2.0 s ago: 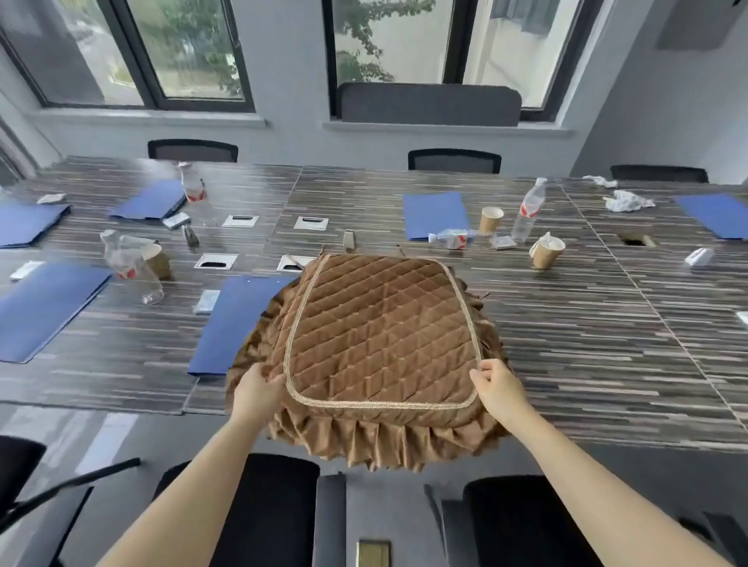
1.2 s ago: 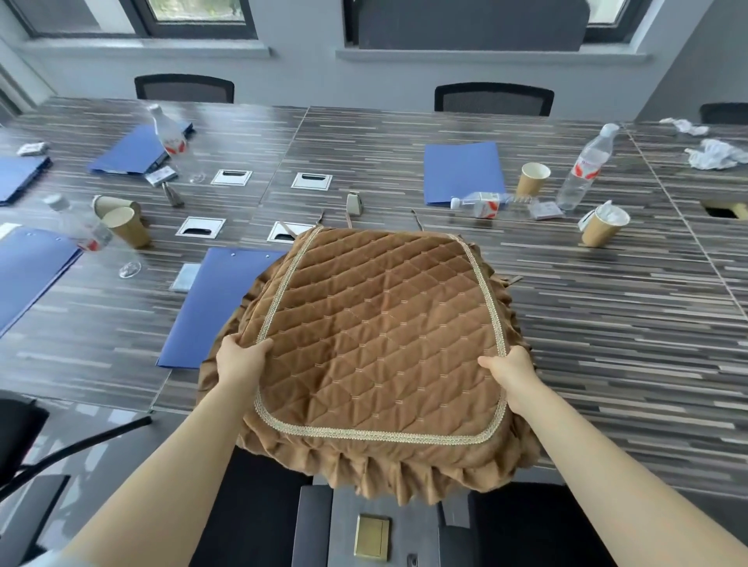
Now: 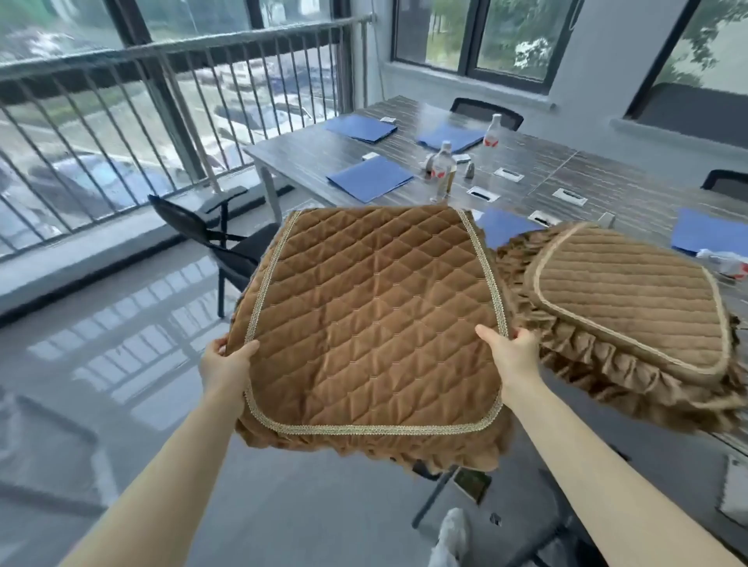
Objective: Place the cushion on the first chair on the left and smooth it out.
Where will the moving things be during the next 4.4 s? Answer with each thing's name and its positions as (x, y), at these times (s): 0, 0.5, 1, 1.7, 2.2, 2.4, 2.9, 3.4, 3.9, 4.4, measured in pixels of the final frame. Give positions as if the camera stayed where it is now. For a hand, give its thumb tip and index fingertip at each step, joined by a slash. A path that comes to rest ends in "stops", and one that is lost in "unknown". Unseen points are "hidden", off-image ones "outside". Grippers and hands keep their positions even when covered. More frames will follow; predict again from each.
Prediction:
brown quilted ruffled cushion: (374, 321) (208, 353) (171, 262) (182, 178) (213, 142) (225, 137) (225, 150) (211, 150) (231, 138) (260, 177)
left hand: (258, 339)/(237, 335) (37, 432)/(8, 433) (35, 307)/(15, 317) (103, 215)/(90, 212) (150, 187)/(150, 182) (169, 170)/(169, 163) (209, 124)/(214, 115) (210, 125)/(206, 122) (180, 83)/(190, 95) (212, 164)/(214, 163)
right hand: (474, 322)/(492, 326) (304, 331)/(311, 330) (244, 227)/(251, 226) (228, 146)/(232, 143) (241, 111)/(243, 106) (245, 104)/(247, 98) (232, 124)/(229, 120) (252, 135)/(253, 128) (248, 186)/(260, 186) (273, 194)/(282, 188)

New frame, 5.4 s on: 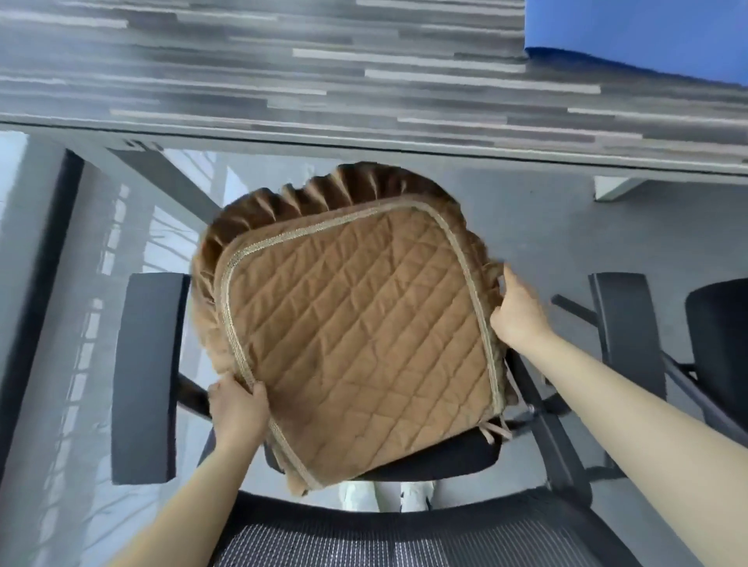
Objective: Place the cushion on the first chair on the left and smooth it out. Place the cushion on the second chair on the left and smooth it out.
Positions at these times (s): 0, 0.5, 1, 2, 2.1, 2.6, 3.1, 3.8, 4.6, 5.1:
brown quilted ruffled cushion: (356, 333) (369, 336) (369, 337) (372, 345) (374, 345) (519, 313) stops
left hand: (255, 383)/(244, 383) (266, 359)/(253, 364) (329, 364)/(312, 322) (340, 319)/(295, 269) (339, 323)/(296, 268) (326, 337)/(309, 321) outside unknown
right hand: (497, 309)/(509, 267) (467, 358)/(492, 358) (431, 369)/(453, 327) (411, 283)/(419, 247) (411, 284)/(419, 248) (449, 324)/(471, 280) outside unknown

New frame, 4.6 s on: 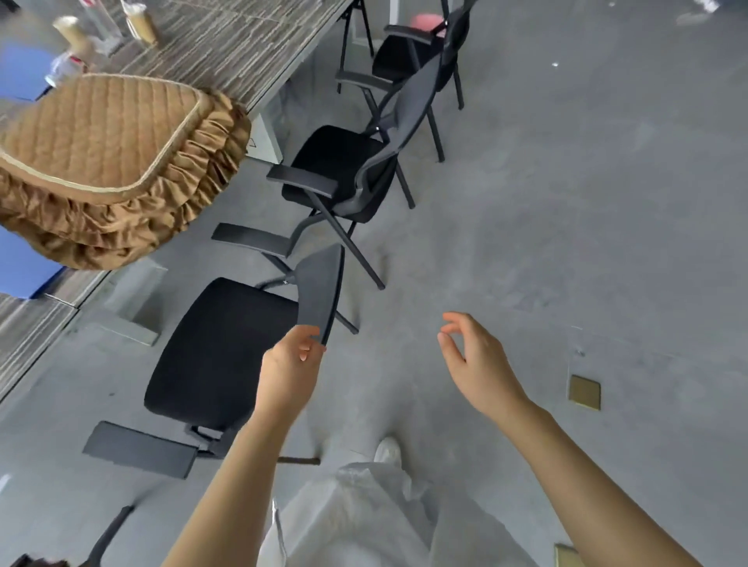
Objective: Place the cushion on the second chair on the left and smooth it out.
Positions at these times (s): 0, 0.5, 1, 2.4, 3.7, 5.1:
brown quilted ruffled cushion: (105, 138) (105, 138) (105, 138) (122, 135) (119, 139) (153, 200)
left hand: (310, 346)/(319, 333) (300, 231)/(302, 225) (281, 185)/(275, 183) (100, 170)/(91, 197) (46, 190)/(28, 210) (90, 159)/(77, 174)
right hand: (443, 336)/(445, 316) (397, 179)/(393, 173) (338, 114)/(329, 115) (176, 89)/(192, 93) (174, 67)/(173, 56) (101, 83)/(39, 54)

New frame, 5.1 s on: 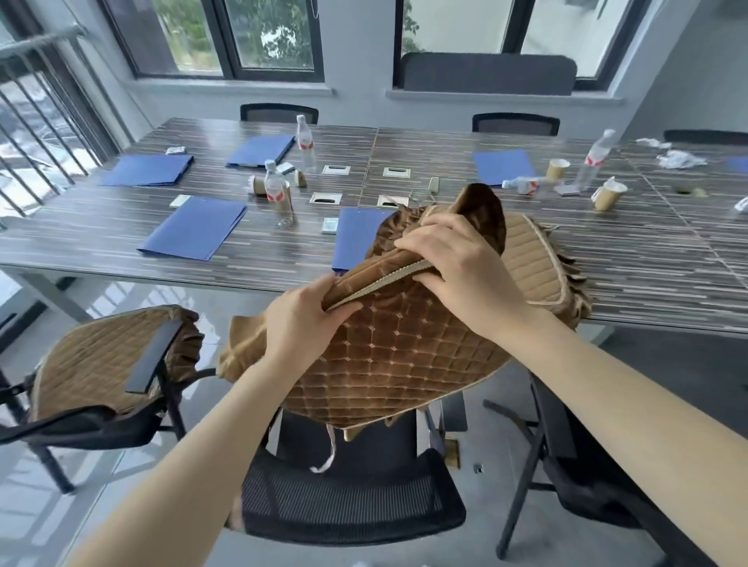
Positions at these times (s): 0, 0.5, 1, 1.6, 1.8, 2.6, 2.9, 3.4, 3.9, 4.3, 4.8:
brown quilted ruffled cushion: (380, 333) (373, 292) (358, 268) (328, 286) (326, 306) (349, 397) (342, 384) (342, 392) (341, 397) (344, 401) (347, 403)
left hand: (359, 300)/(342, 300) (294, 287)/(283, 282) (244, 283)/(249, 279) (223, 320)/(214, 319) (241, 335)/(226, 328) (281, 410)/(268, 402) (283, 385)/(271, 380) (289, 400)/(266, 404) (284, 398)/(270, 393) (299, 424)/(290, 400) (329, 408)/(320, 387)
right hand: (421, 276)/(405, 242) (475, 303)/(494, 277) (485, 280)/(500, 246) (432, 299)/(439, 284) (415, 315)/(421, 298) (415, 384)/(422, 383) (407, 355)/(413, 347) (396, 397)/(419, 392) (399, 395)/(415, 394) (401, 405)/(409, 390) (371, 410)/(379, 390)

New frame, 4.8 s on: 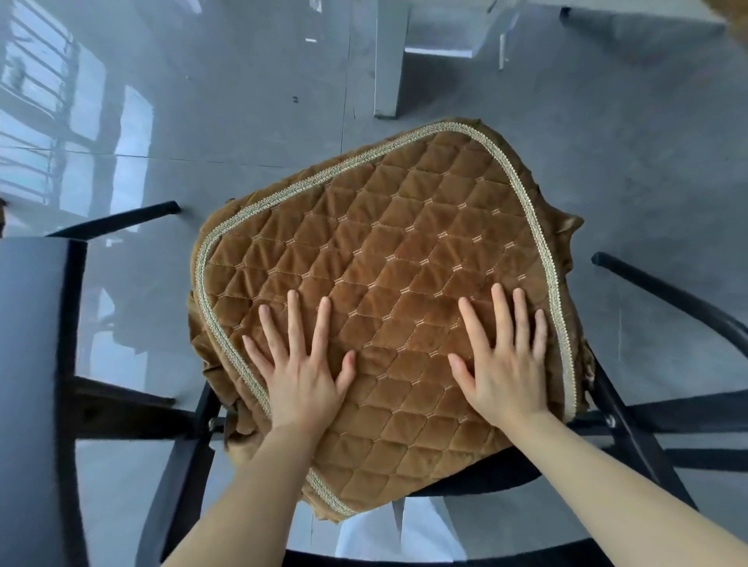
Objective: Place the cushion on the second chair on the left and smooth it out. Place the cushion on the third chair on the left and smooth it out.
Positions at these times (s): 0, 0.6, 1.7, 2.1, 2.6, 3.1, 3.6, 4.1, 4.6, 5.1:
brown quilted ruffled cushion: (386, 310) (385, 321) (408, 335) stops
left hand: (352, 351)/(323, 300) (305, 265)/(271, 220) (450, 438)/(414, 353) outside unknown
right hand: (455, 354)/(469, 302) (422, 258)/(443, 201) (714, 458)/(720, 344) unknown

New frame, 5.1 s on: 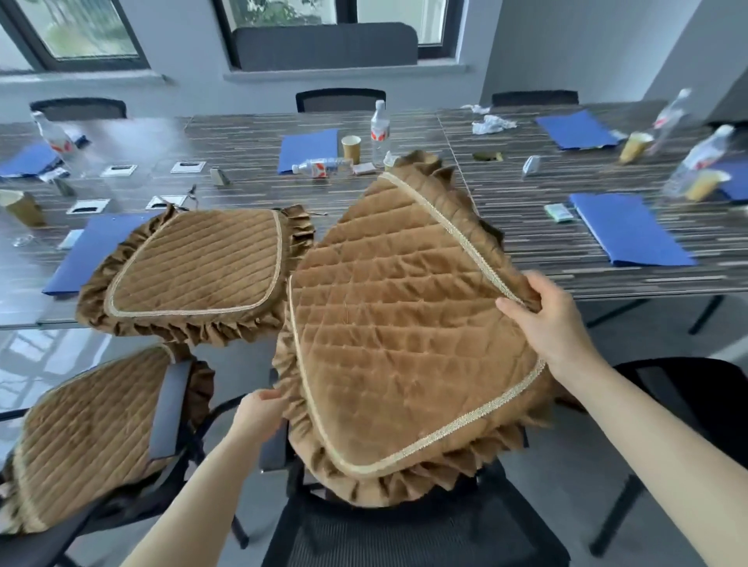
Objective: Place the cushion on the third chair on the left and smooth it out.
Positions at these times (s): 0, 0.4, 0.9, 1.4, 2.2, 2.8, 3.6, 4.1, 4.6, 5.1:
brown quilted ruffled cushion: (409, 333) (415, 366) (382, 348) (381, 324) (398, 406) (385, 412) (382, 407) (383, 406) (383, 410) (396, 427)
left hand: (285, 403)/(287, 402) (389, 366)/(394, 293) (334, 355)/(327, 352) (271, 325)/(272, 309) (321, 432)/(306, 421) (333, 421)/(321, 430) (330, 447)/(313, 437) (375, 420)/(356, 402) (359, 398)/(343, 387) (344, 368)/(327, 361)
right hand: (496, 302)/(497, 284) (443, 317)/(422, 309) (476, 343)/(509, 306) (492, 342)/(528, 325) (483, 382)/(491, 376) (455, 391)/(467, 369) (463, 412)/(469, 395) (413, 422)/(421, 398) (401, 383)/(406, 365) (393, 356)/(400, 349)

